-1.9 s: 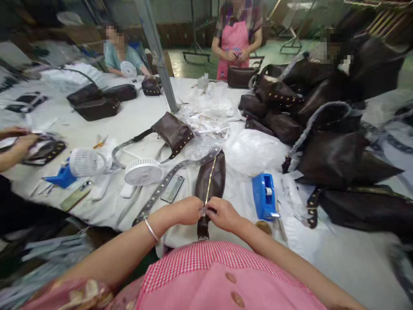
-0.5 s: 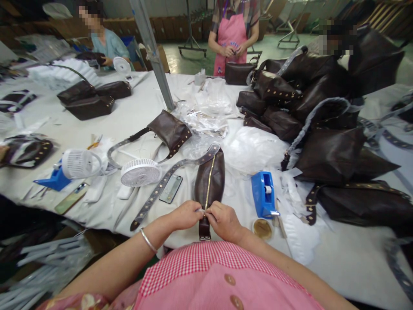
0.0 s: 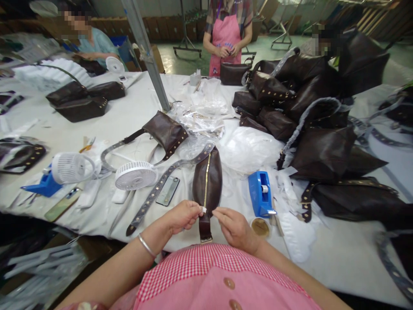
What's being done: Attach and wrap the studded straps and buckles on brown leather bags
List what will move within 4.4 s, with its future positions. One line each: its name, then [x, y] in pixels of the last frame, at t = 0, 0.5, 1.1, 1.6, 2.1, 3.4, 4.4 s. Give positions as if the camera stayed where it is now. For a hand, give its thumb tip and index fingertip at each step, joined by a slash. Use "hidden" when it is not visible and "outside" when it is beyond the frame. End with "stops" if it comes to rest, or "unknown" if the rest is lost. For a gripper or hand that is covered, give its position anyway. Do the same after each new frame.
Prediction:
brown leather bag with gold zipper and studded strap: [207, 181] [220, 179] [222, 179] [220, 179] [217, 178] stops
small piece of clear tape: hidden hidden [274, 212] [250, 211] [226, 207] [224, 211] hidden
left hand: [205, 209]/[199, 215] [225, 206]/[222, 215] [226, 207]/[223, 216] [225, 211]/[222, 216] [221, 214]/[220, 217] [222, 209]/[221, 214] [219, 213]/[215, 217]

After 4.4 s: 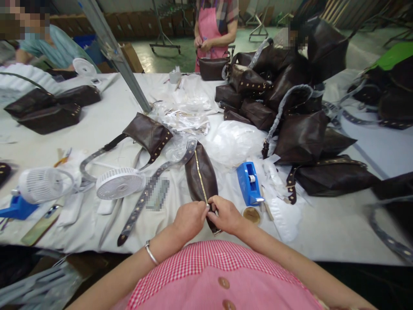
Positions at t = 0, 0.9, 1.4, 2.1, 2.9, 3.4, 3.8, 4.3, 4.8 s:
brown leather bag with gold zipper and studded strap: [201, 177] [201, 176] [202, 176] [202, 177] [205, 180] [211, 190] [218, 188] [224, 185] [226, 184]
left hand: [206, 209]/[203, 213] [202, 206]/[203, 215] [206, 202]/[206, 211] [196, 210]/[201, 203] [217, 213]/[221, 216] [219, 238]/[216, 243] [224, 205]/[223, 198] [224, 231]/[224, 222] [232, 197]/[231, 202]
right hand: [211, 211]/[210, 206] [209, 204]/[207, 208] [208, 208]/[211, 212] [222, 207]/[221, 211] [224, 210]/[220, 207] [222, 198]/[219, 202] [225, 198]/[223, 206] [230, 191]/[233, 201] [268, 185]/[263, 187]

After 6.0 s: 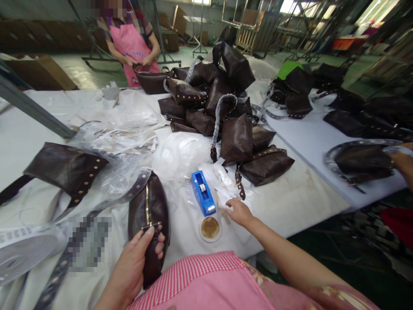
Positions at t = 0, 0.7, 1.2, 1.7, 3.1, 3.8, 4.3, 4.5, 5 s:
brown leather bag with gold zipper and studded strap: [149, 217] [151, 218] [148, 221] [147, 224] [125, 236] [130, 235] [131, 232] [126, 236] [123, 236]
translucent white wrapping sheet: hidden hidden hidden [235, 231] [150, 290] [138, 269] [144, 267] [148, 271] [155, 284]
left hand: [159, 229]/[161, 228] [159, 231]/[161, 229] [157, 234]/[159, 232] [156, 235]/[159, 234] [147, 258]/[144, 245] [144, 256]/[141, 243] [152, 255]/[148, 241] [152, 257]/[147, 245] [146, 256]/[144, 247]
right hand: [226, 209]/[227, 207] [239, 228]/[237, 215] [238, 222]/[238, 225] [239, 234]/[234, 222] [161, 261]/[158, 254] [217, 249]/[202, 230] [198, 247]/[202, 249] [168, 249]/[170, 267] [152, 269]/[154, 276]

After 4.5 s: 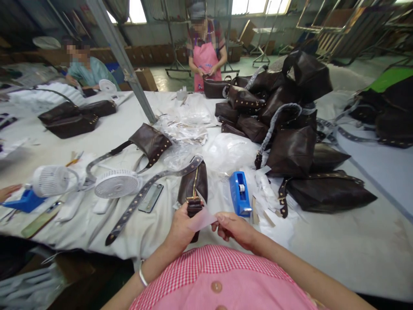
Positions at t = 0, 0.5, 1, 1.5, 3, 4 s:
translucent white wrapping sheet: [202, 220] [205, 231] [205, 209] [201, 195] [200, 195] [198, 195]
left hand: [208, 210]/[203, 204] [202, 209]/[199, 204] [192, 201]/[198, 203] [202, 205]/[205, 212] stops
right hand: [219, 212]/[215, 228] [206, 220]/[203, 227] [206, 209]/[208, 214] [211, 189]/[212, 197] [208, 190]/[210, 198] [208, 191]/[209, 199]

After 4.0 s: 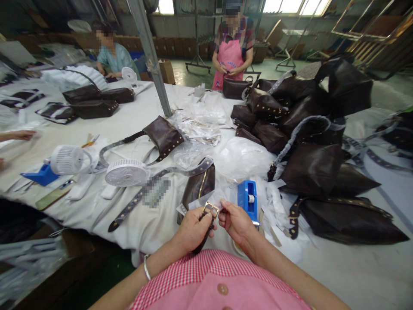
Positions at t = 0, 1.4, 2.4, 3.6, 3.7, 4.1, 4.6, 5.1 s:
left hand: [213, 214]/[216, 220] [218, 220]/[221, 230] [216, 219]/[220, 227] [207, 218]/[208, 213] [208, 218]/[210, 213] [209, 218]/[212, 216] [207, 217]/[205, 226] [204, 210]/[206, 216]
right hand: [221, 200]/[220, 209] [216, 206]/[216, 216] [220, 204]/[219, 216] [216, 209]/[216, 216] [216, 212]/[215, 207] [213, 211]/[214, 215] [211, 216]/[211, 222] [216, 214]/[215, 221]

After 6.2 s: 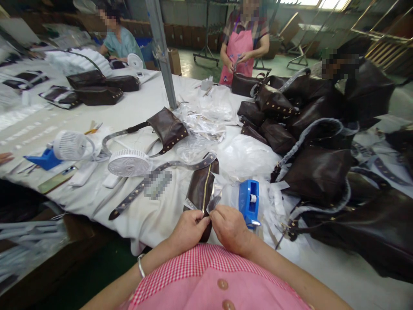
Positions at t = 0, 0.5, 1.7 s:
translucent white wrapping sheet: [214, 196] [205, 196] [210, 200]
left hand: [210, 217]/[204, 230] [206, 209]/[201, 222] [214, 210]/[208, 214]
right hand: [213, 218]/[214, 225] [215, 217]/[213, 221] [211, 234]/[209, 237]

